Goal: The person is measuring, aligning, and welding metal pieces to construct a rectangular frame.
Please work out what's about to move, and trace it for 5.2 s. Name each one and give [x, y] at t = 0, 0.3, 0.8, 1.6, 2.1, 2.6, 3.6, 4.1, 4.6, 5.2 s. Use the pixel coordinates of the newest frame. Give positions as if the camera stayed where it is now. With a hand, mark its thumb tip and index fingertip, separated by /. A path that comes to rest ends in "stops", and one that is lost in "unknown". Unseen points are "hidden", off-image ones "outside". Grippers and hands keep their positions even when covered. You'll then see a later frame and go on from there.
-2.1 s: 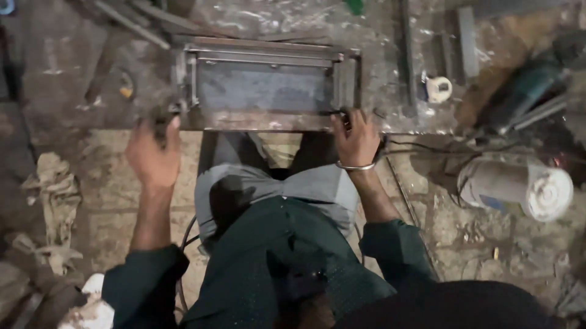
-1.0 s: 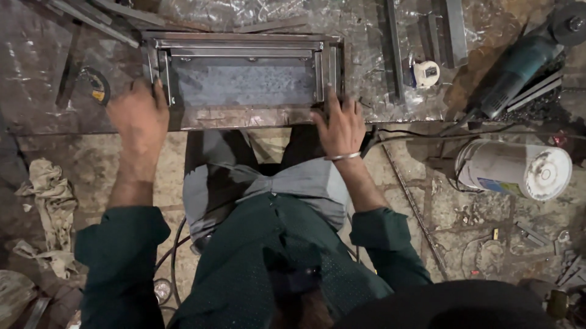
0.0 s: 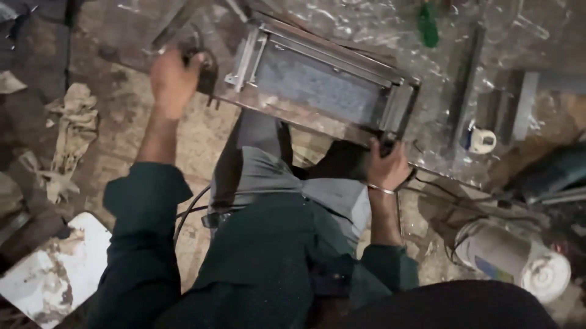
U-shaped square steel tube frame: [335, 51] [335, 51] [335, 50] [334, 50] [334, 48] [345, 38] [290, 88] [291, 85] [297, 65] [284, 65]
worn black cutting disc piece: [199, 60] [210, 54] stops
left hand: [200, 58]/[190, 56] [236, 77]/[214, 79] [242, 87]/[229, 86] [244, 77]/[237, 82] [245, 76]/[240, 76] [246, 75]/[245, 79] [221, 71]/[212, 59] [295, 80]/[301, 78] outside/[279, 13] outside/[252, 23]
right hand: [372, 139]/[396, 140] [377, 135]/[389, 143] [376, 136]/[387, 144] [383, 141]/[380, 147] [385, 137]/[379, 138] [398, 145]/[393, 139] [374, 125]/[380, 115] [383, 132]/[390, 123] [414, 139]/[459, 119] [368, 145]/[406, 95]

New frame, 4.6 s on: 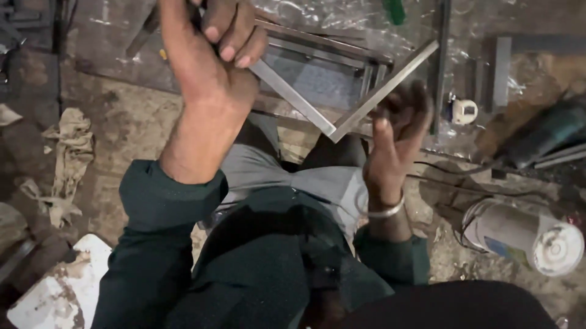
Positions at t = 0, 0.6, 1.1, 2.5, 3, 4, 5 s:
U-shaped square steel tube frame: [252, 64] [235, 67] [278, 80] [329, 68] [389, 51] [386, 46] [383, 47]
black welding torch: [389, 166] [389, 166] [389, 166] [389, 166] [382, 161] [447, 162] [445, 157]
left hand: outside/[205, 14] outside/[180, 28] [291, 92]/[272, 105] [351, 88]/[337, 57] [428, 80]/[408, 60] [417, 68]/[410, 47] [413, 70]/[401, 57]
right hand: [377, 117]/[419, 90] [328, 130]/[364, 75] [447, 105]/[555, 53] [490, 156]/[474, 168] [375, 161]/[380, 156] [436, 179]/[420, 179] [435, 169]/[423, 166]

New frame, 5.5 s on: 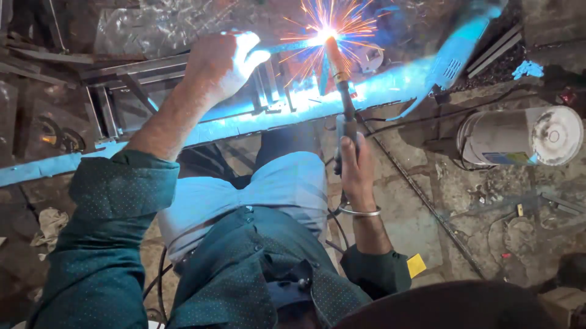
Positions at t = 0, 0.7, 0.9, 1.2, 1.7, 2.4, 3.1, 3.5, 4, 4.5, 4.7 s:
U-shaped square steel tube frame: [227, 55] [226, 54] [225, 54] [224, 53] [224, 51] [187, 22] [228, 64] [231, 66] stops
black welding torch: [347, 123] [347, 123] [346, 123] [346, 123] [346, 123] [399, 137] [347, 144] [339, 139] [339, 137] stops
left hand: [264, 56]/[254, 49] [266, 55]/[249, 51] [266, 55]/[252, 49] [264, 54]/[250, 46] [260, 55]/[254, 44] outside [230, 53]/[227, 52] [232, 56]/[226, 53] [232, 57]/[230, 56] stops
right hand: [346, 138]/[341, 142] [344, 138]/[341, 143] [344, 139]/[340, 141] [344, 139]/[341, 139] [344, 141]/[341, 142] [390, 151]/[380, 151] [347, 155]/[343, 158] [339, 153]/[338, 159] [338, 150]/[339, 158] [337, 147]/[340, 153] [338, 147]/[338, 153]

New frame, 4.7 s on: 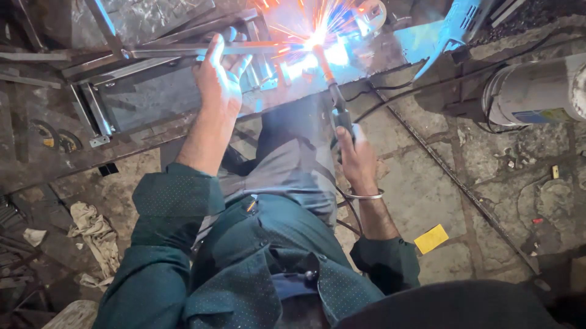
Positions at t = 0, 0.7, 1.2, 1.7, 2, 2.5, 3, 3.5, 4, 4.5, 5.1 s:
U-shaped square steel tube frame: [220, 49] [220, 50] [221, 50] [221, 50] [222, 49] [219, 49] [199, 34] [135, 39] [98, 91] [65, 168] [67, 285]
black welding torch: [341, 114] [340, 115] [341, 115] [341, 116] [341, 116] [350, 118] [385, 171] [367, 140] [342, 121] stops
white tape measure: [369, 16] [369, 16] [369, 16] [369, 16] [369, 16] [369, 16] [369, 16] [369, 16] [369, 16] [371, 16] [74, 178]
left hand: [217, 39]/[219, 36] [217, 40]/[218, 35] [218, 39]/[215, 36] [219, 39]/[218, 36] [219, 40]/[224, 33] [218, 41]/[222, 37] [200, 23]/[200, 20] [109, 56]/[130, 39] [68, 90]/[87, 74] [39, 176]/[52, 163] [45, 296]/[57, 281]
right hand: [340, 128]/[343, 134] [339, 129]/[341, 135] [339, 130]/[340, 136] [340, 130]/[342, 136] [340, 130]/[341, 137] [348, 133]/[347, 133] [384, 179]/[380, 181] [365, 149]/[365, 148] [367, 86]/[382, 79] [370, 20]/outside [85, 178]/[50, 173]

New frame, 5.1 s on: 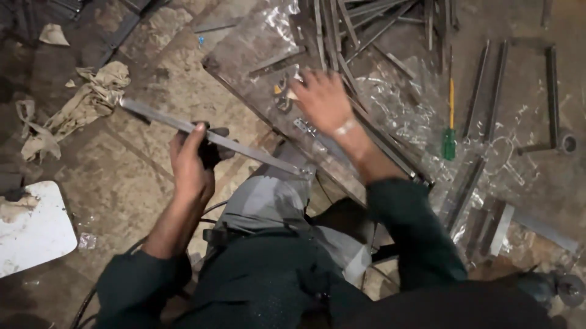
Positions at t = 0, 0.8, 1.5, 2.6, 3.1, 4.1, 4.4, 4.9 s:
U-shaped square steel tube frame: [212, 137] [313, 107] [402, 144] [312, 107] [379, 159] [446, 204] [456, 211] [451, 227]
white tape measure: [293, 92] [327, 41] stops
steel try square: [508, 212] [508, 212] [508, 212] [559, 213] [577, 250] outside outside outside
left hand: [200, 127]/[206, 124] [311, 98]/[312, 94] [419, 143]/[416, 140] [325, 132]/[328, 124] [382, 177]/[376, 173] [437, 209]/[452, 210] [443, 219]/[455, 216] [455, 242]/[463, 233]
right hand: [300, 102]/[297, 77] [375, 186]/[383, 169] [398, 225]/[398, 217] [538, 221]/[561, 236] [559, 239]/[573, 247] [572, 271]/[577, 249] [561, 261]/[584, 240] [559, 271]/[571, 243]

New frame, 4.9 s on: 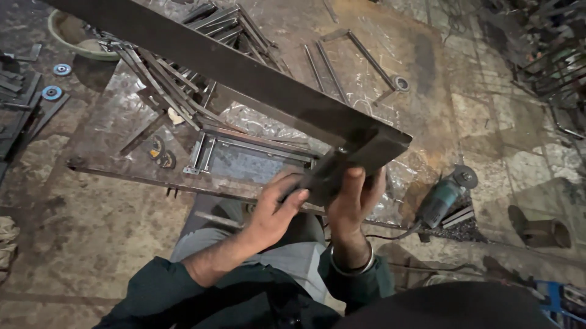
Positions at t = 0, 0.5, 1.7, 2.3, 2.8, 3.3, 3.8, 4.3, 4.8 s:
U-shaped square steel tube frame: [300, 186] [301, 187] [302, 188] [298, 189] [295, 189] [295, 190] [241, 149] [264, 163] [266, 138]
steel try square: [385, 139] [384, 141] [385, 138] [376, 136] [366, 135] [361, 134] [444, 177] [425, 185] [407, 186]
left hand: [306, 193]/[311, 185] [306, 194]/[311, 188] [307, 196]/[311, 189] [306, 196]/[305, 189] [302, 197]/[306, 191] [302, 195]/[302, 189] [246, 157]/[259, 158] [260, 149]/[271, 159] [270, 135]/[278, 148]
right hand: [357, 168]/[357, 149] [365, 170]/[363, 149] [370, 167]/[367, 148] [367, 166]/[366, 151] [360, 161]/[354, 147] [359, 162]/[352, 146] [438, 172]/[431, 164] [410, 180]/[408, 181] [373, 179]/[371, 183]

